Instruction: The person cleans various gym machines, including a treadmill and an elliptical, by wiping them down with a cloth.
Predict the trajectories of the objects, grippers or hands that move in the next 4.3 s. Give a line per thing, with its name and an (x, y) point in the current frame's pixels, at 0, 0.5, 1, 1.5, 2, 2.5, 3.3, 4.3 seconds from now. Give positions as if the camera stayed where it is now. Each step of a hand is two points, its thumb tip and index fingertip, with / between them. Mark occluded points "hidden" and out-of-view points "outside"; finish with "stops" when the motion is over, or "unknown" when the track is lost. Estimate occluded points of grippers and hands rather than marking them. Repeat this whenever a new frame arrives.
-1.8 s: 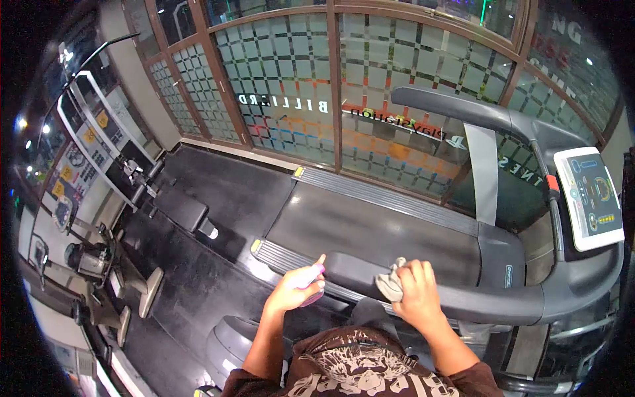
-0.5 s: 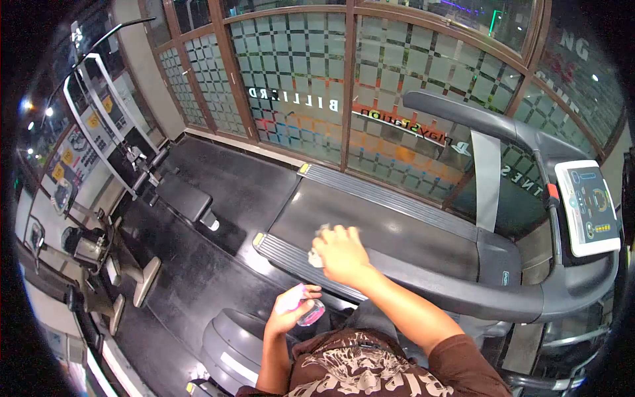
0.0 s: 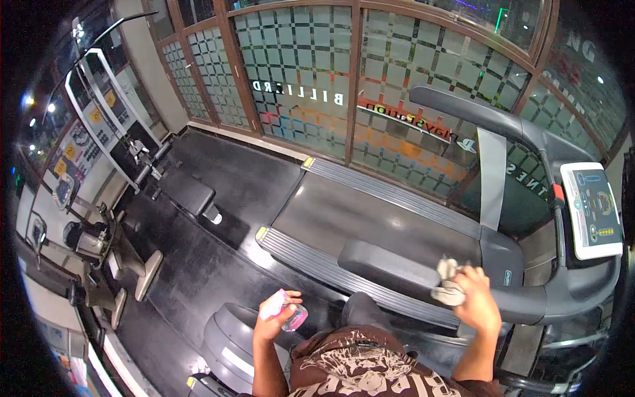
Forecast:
pink spray bottle: (286, 312) (292, 312) (288, 308) (293, 308) (301, 309) (288, 305) (293, 309) (301, 297)
beige cleaning cloth: (447, 283) (345, 249) (442, 276) (350, 250) (342, 259) (428, 272) (344, 247) (406, 285)
left hand: (295, 308)/(294, 301) (301, 308)/(300, 302) (297, 305)/(296, 300) (301, 304)/(300, 298) (307, 304)/(305, 299) (296, 299)/(294, 294) (299, 302)/(295, 297) (308, 293)/(308, 287)
right hand: (457, 303)/(450, 285) (358, 254)/(351, 237) (445, 293)/(443, 277) (361, 255)/(355, 240) (347, 266)/(341, 262) (432, 281)/(435, 264) (330, 274)/(332, 262) (402, 310)/(393, 299)

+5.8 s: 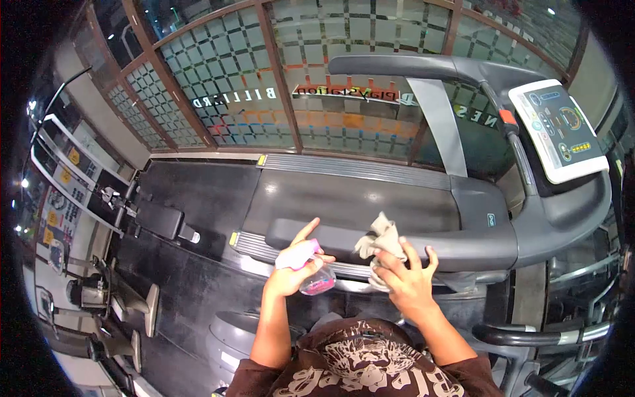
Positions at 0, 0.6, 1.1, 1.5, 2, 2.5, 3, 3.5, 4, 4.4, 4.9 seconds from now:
pink spray bottle: (310, 269) (334, 274) (333, 269) (326, 265) (323, 264) (329, 267) stops
beige cleaning cloth: (381, 244) (512, 251) (400, 244) (438, 249) (478, 249) (471, 262) (455, 282) (465, 294) (454, 288) (460, 282) (475, 281)
left hand: (321, 263)/(322, 252) (345, 268)/(343, 252) (349, 270)/(348, 260) (344, 268)/(343, 259) (340, 266)/(337, 260) (342, 266)/(340, 259) (341, 267)/(341, 257) (341, 269)/(339, 262) stops
right hand: (388, 276)/(379, 270) (505, 277)/(513, 255) (387, 272)/(387, 249) (427, 278)/(432, 263) (452, 271)/(463, 245) (449, 284)/(458, 265) (440, 292)/(439, 278) (459, 296)/(473, 286) (445, 292)/(457, 283) (456, 280)/(475, 275) (468, 281)/(484, 279)

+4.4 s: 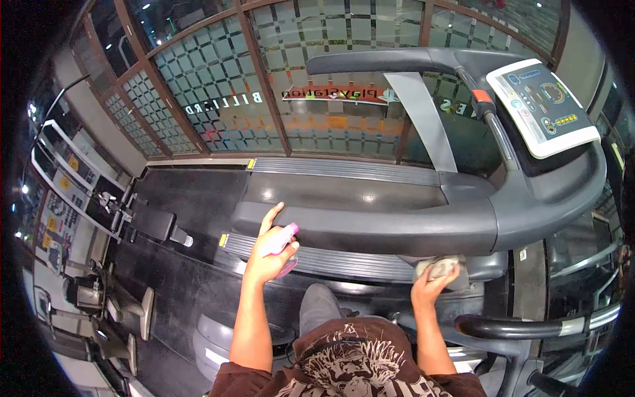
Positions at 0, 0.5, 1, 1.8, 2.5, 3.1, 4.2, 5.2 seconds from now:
pink spray bottle: (282, 245) (282, 245) (282, 245) (277, 242) (277, 241) (331, 246) (328, 250) (338, 258)
beige cleaning cloth: (438, 269) (454, 267) (400, 279) (467, 270) (471, 283) (423, 278) (437, 284) (480, 99)
left hand: (296, 247)/(293, 239) (297, 247)/(296, 240) (297, 251)/(293, 245) (293, 249)/(289, 245) (292, 247)/(289, 242) (347, 254)/(345, 245) (336, 261)/(341, 254) (348, 269)/(349, 258)
right hand: (433, 267)/(455, 261) (445, 267)/(464, 265) (398, 292)/(395, 278) (461, 266)/(467, 262) (461, 277)/(473, 272) (424, 278)/(443, 269) (442, 281)/(452, 282) (490, 118)/(491, 68)

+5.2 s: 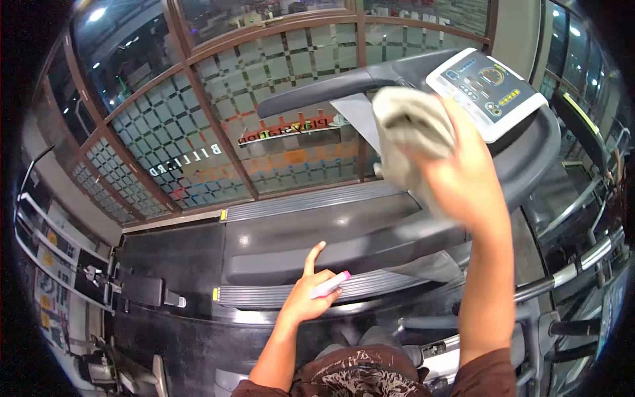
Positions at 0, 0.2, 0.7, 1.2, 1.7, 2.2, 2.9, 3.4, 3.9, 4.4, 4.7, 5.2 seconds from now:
beige cleaning cloth: (412, 139) (459, 115) (546, 126) (538, 134) (494, 173) (441, 205) (465, 169) (434, 119) (446, 138) (459, 167) (451, 124) (439, 135)
left hand: (341, 293)/(339, 284) (341, 291)/(339, 284) (352, 281)/(349, 276) (351, 285)/(347, 279) (335, 297)/(335, 287) (331, 298)/(330, 290) (337, 289)/(335, 281) (343, 280)/(338, 273) (344, 288)/(342, 277) (335, 293)/(335, 283) (338, 294)/(335, 285) (342, 285)/(338, 278)
right hand: (422, 152)/(417, 109) (477, 112)/(464, 82) (553, 134)/(553, 118) (544, 139)/(545, 129) (502, 182)/(506, 172) (452, 213)/(454, 200) (476, 172)/(474, 166) (443, 126)/(442, 114) (450, 147)/(453, 130) (475, 169)/(465, 158) (465, 130)/(455, 117) (441, 138)/(442, 133)

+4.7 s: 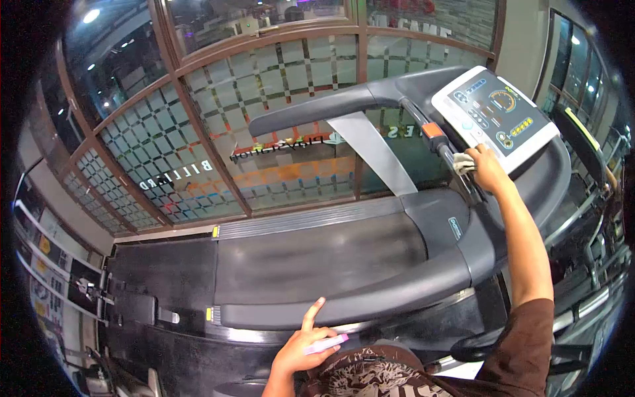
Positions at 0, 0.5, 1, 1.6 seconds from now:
beige cleaning cloth: (463, 163) (447, 170) (472, 191) (534, 168)
right hand: (477, 170)/(468, 154) (449, 174)/(450, 167) (483, 193)/(474, 180) (538, 166)/(540, 162)

